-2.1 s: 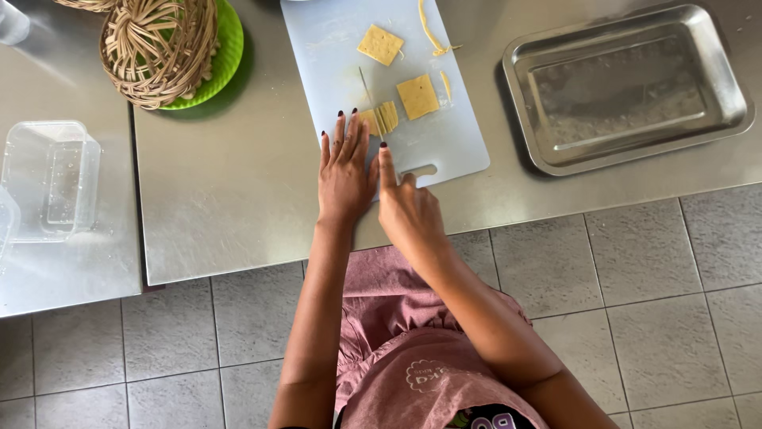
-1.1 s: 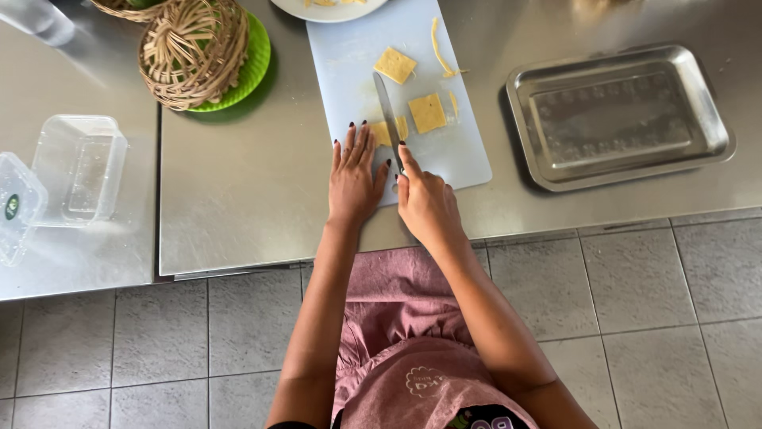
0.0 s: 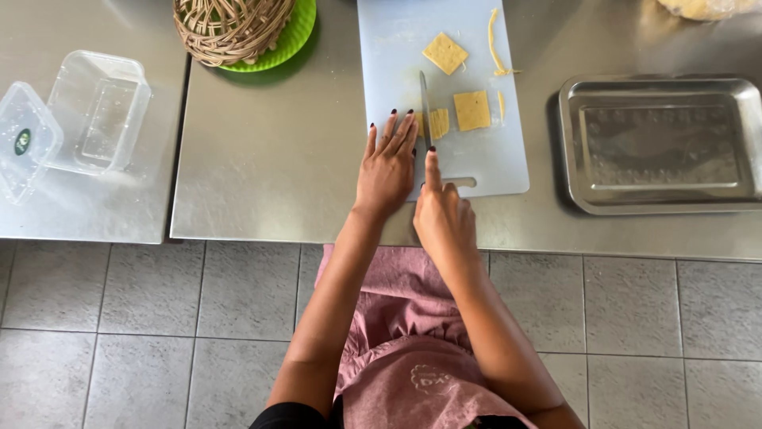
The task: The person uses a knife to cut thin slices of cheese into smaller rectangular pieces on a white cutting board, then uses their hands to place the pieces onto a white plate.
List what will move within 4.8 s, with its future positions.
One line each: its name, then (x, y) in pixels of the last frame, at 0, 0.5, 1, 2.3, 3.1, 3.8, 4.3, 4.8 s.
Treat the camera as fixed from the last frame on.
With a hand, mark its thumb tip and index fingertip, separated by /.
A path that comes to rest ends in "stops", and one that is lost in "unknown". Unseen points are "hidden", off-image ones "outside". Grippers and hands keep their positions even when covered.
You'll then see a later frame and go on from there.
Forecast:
black-handled knife: (429, 143) (444, 137) (429, 146) (422, 147) (418, 135) (431, 148) (422, 146) (425, 157)
right hand: (423, 187)/(435, 148) (444, 162)/(452, 126) (431, 170)/(437, 137) (424, 174)/(436, 137) (415, 186)/(428, 140) (430, 177)/(444, 141) (420, 184)/(434, 145) (426, 190)/(442, 155)

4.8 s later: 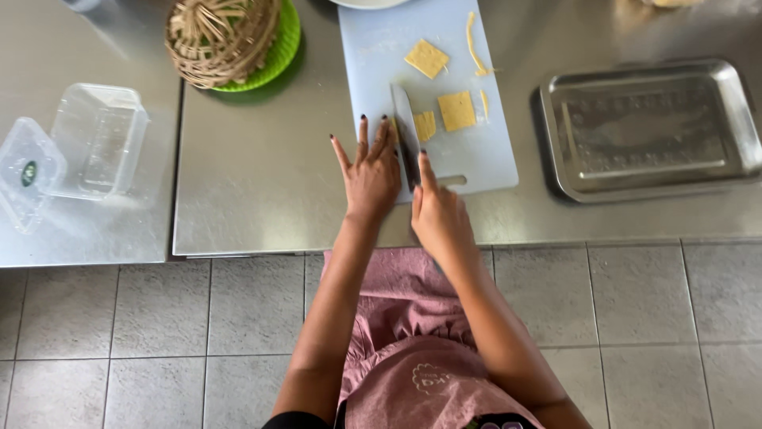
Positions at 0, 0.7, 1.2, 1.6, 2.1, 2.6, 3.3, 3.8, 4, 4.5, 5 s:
black-handled knife: (412, 160) (511, 146) (520, 146) (527, 145) (532, 132) stops
white plate: (369, 2) (369, 2) (369, 2) (369, 2) (369, 2) (369, 2) outside outside outside outside outside
left hand: (388, 156)/(387, 126) (392, 141)/(378, 104) (413, 145)/(414, 110) (413, 138)/(417, 116) (380, 100)/(379, 67) (362, 80)/(357, 47) (359, 78)/(362, 35) (359, 81)/(363, 39) (359, 76)/(364, 37) (362, 65)/(365, 38) (374, 76)/(395, 52)
right hand: (416, 191)/(428, 157) (504, 174)/(534, 120) (506, 173)/(542, 129) (500, 182)/(529, 136) (442, 138)/(437, 117) (420, 106)/(432, 96) outside outside outside (373, 35)/(376, 61) (429, 105)/(428, 102)

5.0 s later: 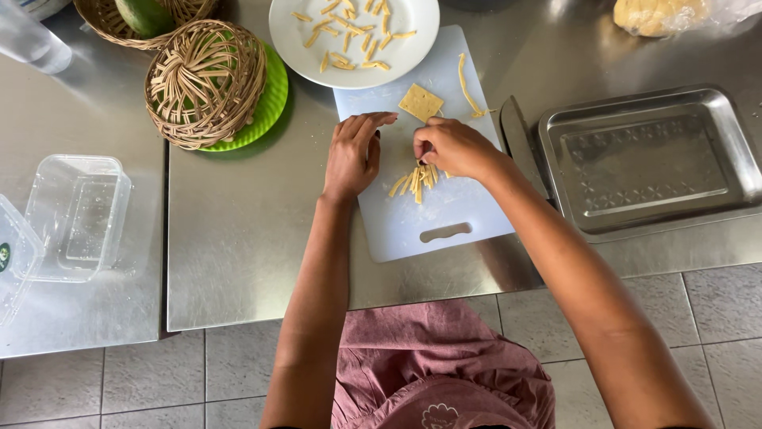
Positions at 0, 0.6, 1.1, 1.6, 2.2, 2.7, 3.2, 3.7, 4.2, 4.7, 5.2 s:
thin cheese strip: hidden (420, 147) (416, 130) (423, 124) (396, 18) (403, 32) stops
thin cheese strip: hidden hidden hidden (401, 121) (398, 122) (391, 111) (394, 115) (393, 112) (403, 47) (409, 55) (404, 54)
left hand: (371, 139)/(392, 115) (387, 139)/(395, 107) (407, 144)/(408, 128) (394, 132)/(396, 123) (396, 139)/(400, 129) (391, 130)/(393, 117) (391, 129)/(394, 121) (390, 130)/(390, 115) (385, 130)/(392, 115) stops
right hand: (427, 159)/(426, 156) (429, 138)/(423, 128) (424, 119)/(426, 113) (431, 112)/(429, 106) outside (406, 78)/(392, 68) (408, 113)/(407, 109) (405, 115)/(406, 111) (409, 47)/(409, 47) (451, 65)/(419, 61) (428, 99)/(423, 101)

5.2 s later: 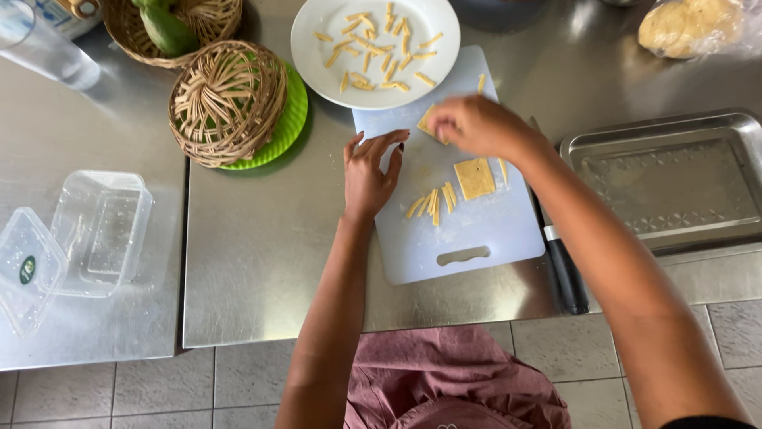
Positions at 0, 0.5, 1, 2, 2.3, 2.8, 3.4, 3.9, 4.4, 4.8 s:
thin cheese strip: hidden (450, 191) (452, 123) (437, 55) stops
thin cheese strip: hidden (444, 195) (444, 195) (446, 196) (446, 196) (404, 105) (378, 97) stops
thin cheese strip: hidden hidden hidden hidden hidden hidden hidden (435, 195) (435, 181) (366, 71)
right hand: (445, 116)/(439, 118) (454, 183)/(456, 181) (449, 119)/(451, 117) (452, 184)/(448, 179) (453, 178)/(452, 180) (412, 92)/(417, 89) (413, 86)/(402, 89) (445, 187)/(437, 182) (447, 175)/(447, 171) (370, 59)/(373, 58)

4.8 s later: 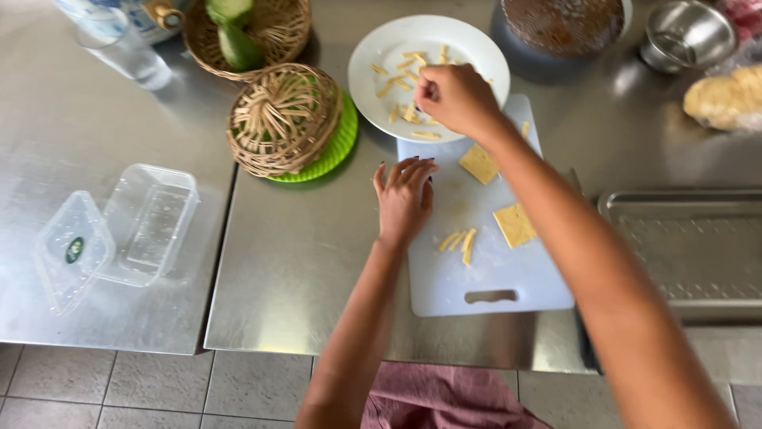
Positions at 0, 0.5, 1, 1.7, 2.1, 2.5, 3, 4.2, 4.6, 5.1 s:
thin cheese strip: (417, 111) (384, 100) (374, 97) stops
thin cheese strip: hidden hidden hidden (469, 229) (446, 163) (408, 119) (408, 111) stops
thin cheese strip: (468, 248) (468, 248) (468, 248) (468, 248) (468, 248) (468, 248) (468, 248) (464, 246) (478, 180) (394, 70)
left hand: (424, 184)/(433, 168) (423, 178)/(431, 165) (427, 180)/(434, 164) (437, 187)/(452, 174) (424, 180)/(436, 163) (425, 178)/(433, 161) (444, 193)/(450, 148) (441, 200)/(466, 170) (441, 197)/(462, 170) (442, 190)/(460, 164)
right hand: (420, 99)/(423, 98) (392, 98)/(396, 96) (400, 102)/(401, 100) (482, 222)/(484, 221) (455, 156)/(461, 156) (422, 114)/(423, 114) (473, 149)/(463, 146) (472, 232)/(477, 228) (478, 174)/(479, 165) (404, 63)/(398, 56)

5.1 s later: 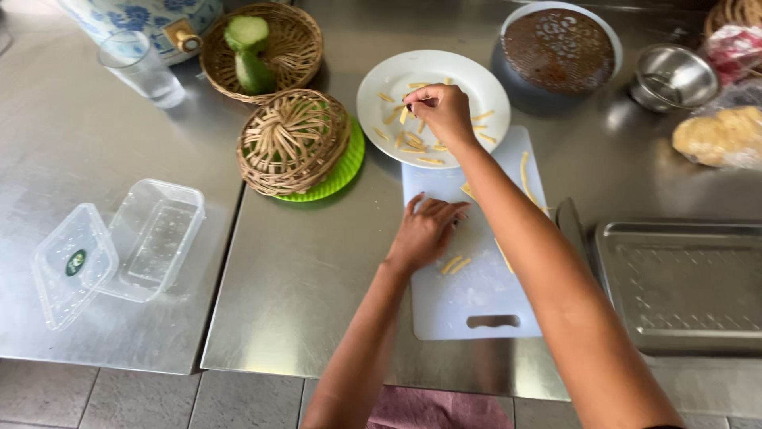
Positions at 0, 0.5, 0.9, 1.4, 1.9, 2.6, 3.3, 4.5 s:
thin cheese strip: (405, 114) (448, 105) hidden hidden hidden hidden hidden hidden
thin cheese strip: (460, 266) (460, 266) (460, 266) (464, 269) (472, 243) (473, 246) (487, 118) hidden
left hand: (447, 230)/(465, 206) (448, 220)/(464, 201) (443, 213)/(458, 198) (437, 211)/(452, 198) (435, 210)/(450, 197) (437, 208)/(452, 196) (431, 209)/(446, 193) (427, 210)/(447, 195)
right hand: (414, 107)/(408, 101) (439, 110)/(434, 102) (484, 258)/(483, 248) (478, 269)/(481, 264) (492, 216)/(493, 216) (485, 237)/(489, 235) (494, 100)/(497, 100) (461, 260)/(462, 252)

